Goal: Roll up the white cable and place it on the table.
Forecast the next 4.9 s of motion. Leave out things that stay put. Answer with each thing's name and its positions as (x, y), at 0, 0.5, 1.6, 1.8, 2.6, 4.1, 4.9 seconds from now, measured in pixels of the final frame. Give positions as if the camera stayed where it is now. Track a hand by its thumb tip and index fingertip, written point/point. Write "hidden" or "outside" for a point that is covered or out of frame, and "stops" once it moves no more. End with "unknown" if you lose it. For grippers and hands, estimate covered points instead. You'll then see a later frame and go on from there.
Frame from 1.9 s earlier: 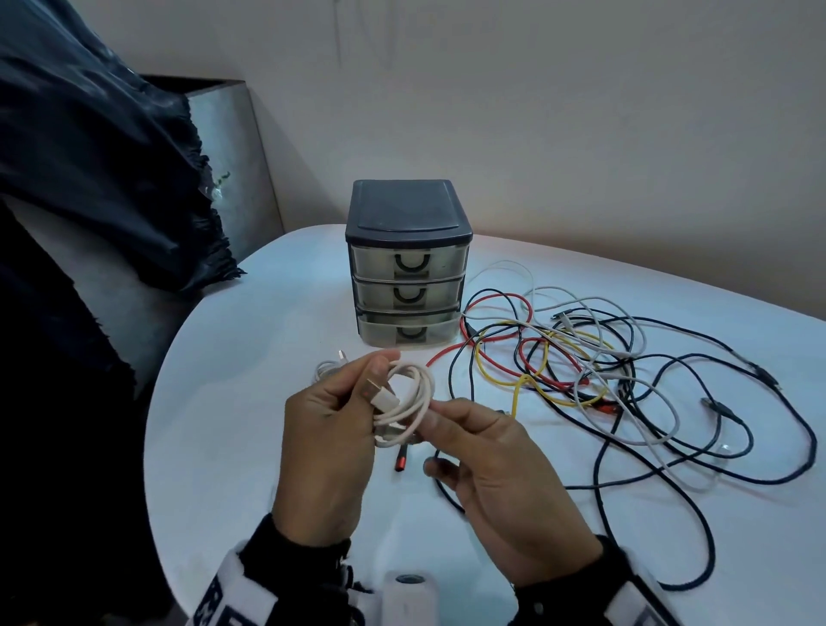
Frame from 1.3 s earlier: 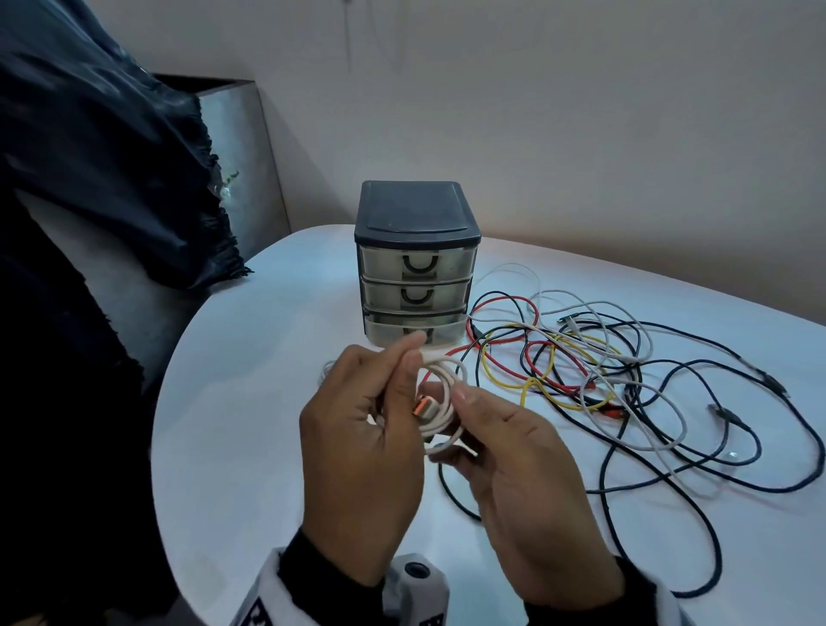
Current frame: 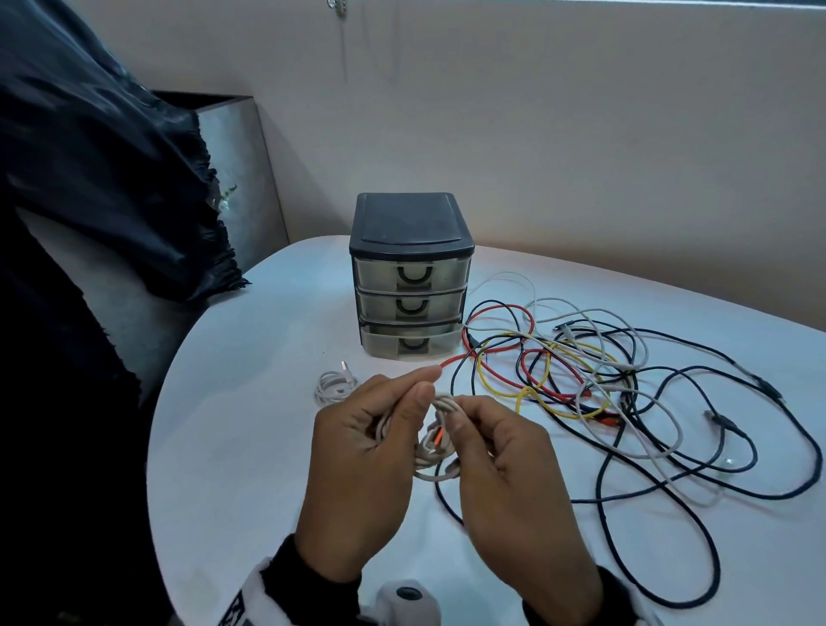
white USB cable with orange-tipped plug: (432, 439) (432, 434) (437, 425) (428, 437) (327, 450) (426, 421) (434, 425)
left hand: (431, 387)/(444, 369) (420, 393)/(438, 379) (409, 405)/(422, 391) (393, 404)/(409, 397) (277, 384)/(281, 379) (412, 377)/(443, 383) (400, 386)/(434, 377)
right hand: (448, 406)/(424, 418) (448, 414)/(433, 417) (452, 405)/(453, 395) (443, 414)/(443, 414) (402, 452)/(404, 454) (430, 421)/(428, 382) (422, 458)/(441, 395)

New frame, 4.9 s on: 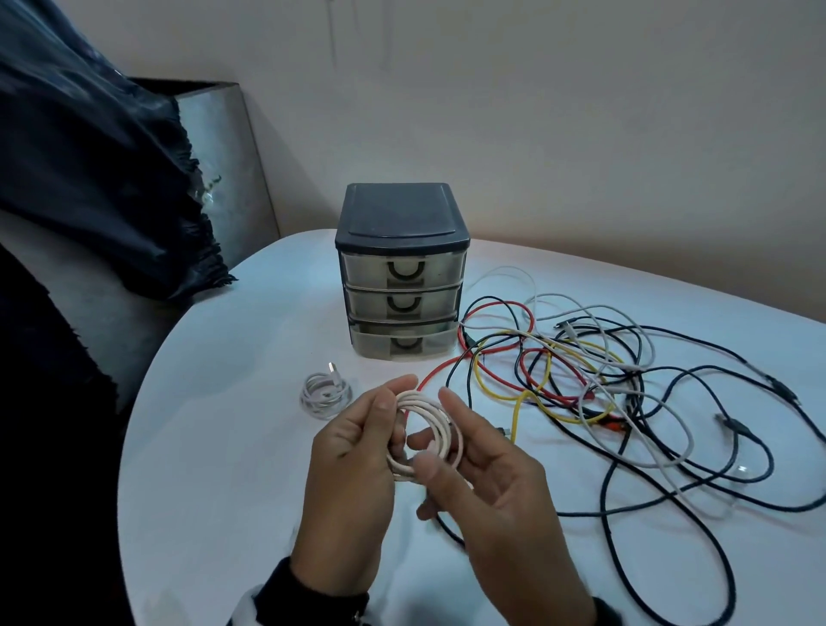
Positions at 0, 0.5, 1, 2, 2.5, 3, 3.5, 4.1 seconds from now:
white USB cable with orange-tipped plug: (425, 434) (410, 467) (419, 474) (397, 482) (395, 468) (412, 446) (374, 447) (405, 430)
left hand: (388, 391)/(425, 381) (388, 410)/(429, 414) (402, 423)/(446, 429) (374, 396)/(421, 426) (376, 406)/(418, 416) (382, 402)/(413, 410) (338, 385)/(360, 392) (374, 422)/(383, 409)
right hand: (412, 471)/(433, 400) (441, 445)/(416, 437) (472, 421)/(459, 456) (451, 455)/(438, 479) (384, 492)/(393, 471) (364, 503)/(367, 514) (413, 475)/(413, 498) (418, 452)/(413, 453)

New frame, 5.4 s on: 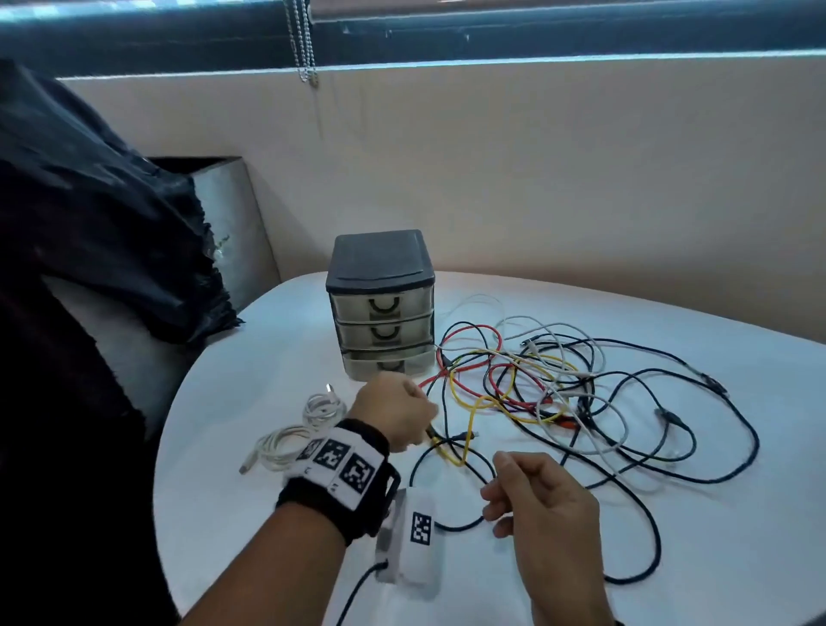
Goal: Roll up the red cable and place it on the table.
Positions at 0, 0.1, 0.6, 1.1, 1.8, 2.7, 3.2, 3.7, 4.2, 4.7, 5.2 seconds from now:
white charging cable: hidden hidden (535, 362) (575, 365) (516, 361) (433, 367) (384, 424) (350, 349) (360, 373) (323, 330) (344, 386)
left hand: (427, 406)/(423, 409) (399, 411)/(394, 410) (530, 344)/(514, 377) (573, 377)/(550, 393) (499, 338)/(502, 386) (410, 353)/(412, 397) (333, 351)/(358, 364) (318, 337)/(329, 350) (358, 355)/(390, 375) (230, 341)/(258, 382) (330, 359)/(345, 399)
right hand: (497, 459)/(489, 472) (506, 464)/(499, 478) (545, 458)/(536, 477) (611, 450)/(605, 471) (516, 376)/(509, 361) (457, 389)/(440, 368) (424, 436)/(417, 444) (412, 357)/(419, 374) (343, 368)/(366, 394) (515, 208)/(528, 223) (380, 347)/(357, 320)

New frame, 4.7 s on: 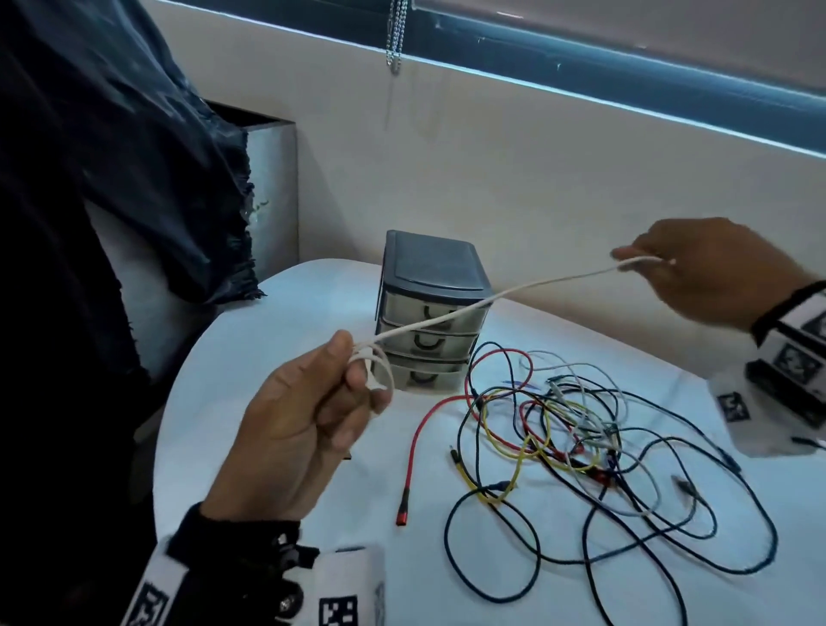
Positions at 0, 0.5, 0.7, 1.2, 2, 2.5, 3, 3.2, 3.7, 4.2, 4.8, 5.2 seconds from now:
white charging cable: (407, 336) (436, 405) (428, 412) (437, 431) (482, 451) (364, 434) (474, 449) (446, 432) (465, 465) (428, 427) (446, 453) (445, 441)
left hand: (341, 335)/(358, 387) (424, 373)/(436, 421) (417, 374)/(438, 417) (440, 408)/(456, 433) (462, 432)/(462, 494) (358, 366)/(383, 392) (467, 428)/(493, 472) (423, 377)/(445, 423) (454, 422)/(450, 477) (394, 394)/(404, 434) (417, 420)/(431, 463) (416, 406)/(423, 451)
right hand: (622, 253)/(620, 270) (491, 374)/(460, 337) (461, 419)/(441, 405) (473, 495)/(453, 511) (535, 459)/(520, 467) (418, 525)/(411, 540) (521, 439)/(497, 453) (474, 453)/(449, 455) (491, 435)/(480, 436) (479, 464)/(474, 477) (472, 451)/(450, 459) (437, 480)/(433, 475)

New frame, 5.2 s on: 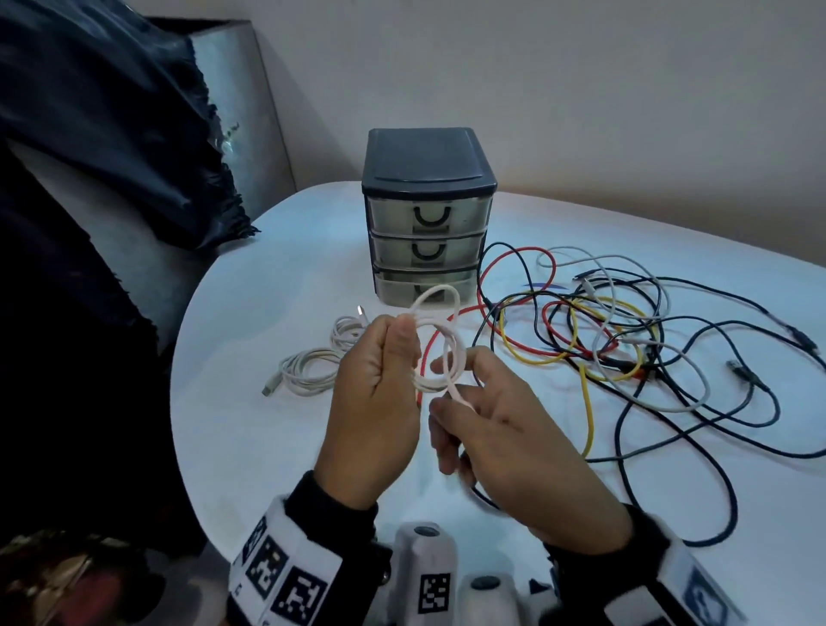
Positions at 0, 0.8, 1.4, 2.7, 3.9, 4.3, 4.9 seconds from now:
white charging cable: (436, 348) (455, 360) (436, 343) (472, 339) (475, 354) (473, 353) (443, 347)
left hand: (398, 314)/(413, 362) (433, 345)/(441, 317) (404, 329)/(422, 327) (436, 340)/(441, 325) (457, 354)/(461, 310) (452, 370)/(460, 385) (432, 346)/(453, 332)
right hand: (433, 390)/(427, 385) (466, 367)/(455, 383) (488, 352)/(474, 358) (472, 341)/(467, 331) (503, 339)/(489, 336) (505, 338)/(491, 337) (467, 346)/(459, 340)

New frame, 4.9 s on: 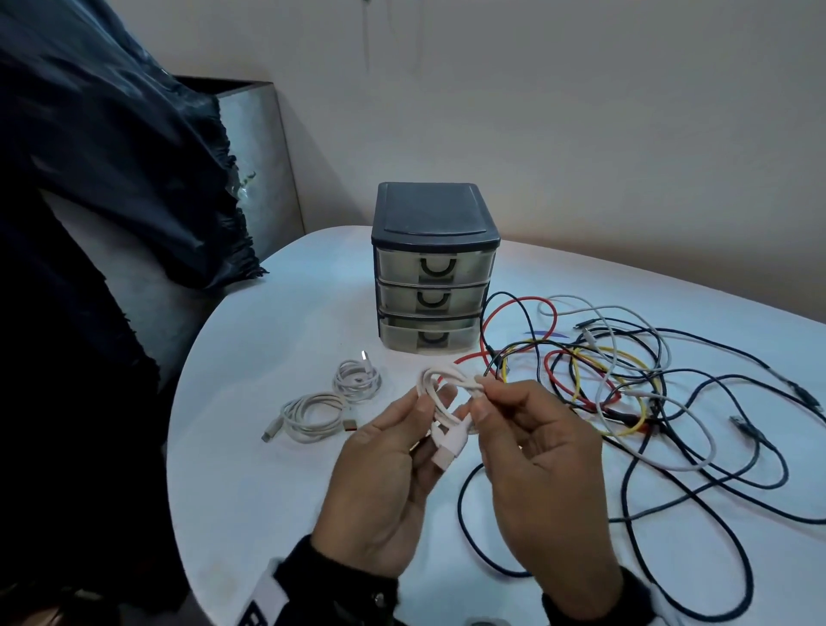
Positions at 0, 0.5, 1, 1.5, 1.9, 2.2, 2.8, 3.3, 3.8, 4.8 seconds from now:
white charging cable: (449, 403) (412, 395) (381, 394) (382, 394) (383, 393) (383, 393) (383, 393) hidden hidden hidden
greyish-white cable: (630, 374) (630, 374) (630, 374) (630, 374) (630, 374) (628, 385) outside (497, 341) (435, 404) (465, 409)
left hand: (437, 400)/(458, 386) (260, 347)/(258, 332) (259, 347)/(262, 344) (398, 372)/(408, 373) (630, 400)/(591, 394) (574, 422)/(578, 427) (550, 315)/(535, 301) (494, 341)/(477, 398) (351, 314)/(383, 315) (470, 363)/(501, 357)
right hand: (473, 402)/(465, 398) (440, 390)/(451, 390) (411, 397)/(406, 405) (551, 408)/(549, 445) (691, 361)/(692, 391) (670, 400)/(689, 412) outside (500, 333)/(489, 337) (453, 442)/(432, 425) (507, 464)/(502, 464)

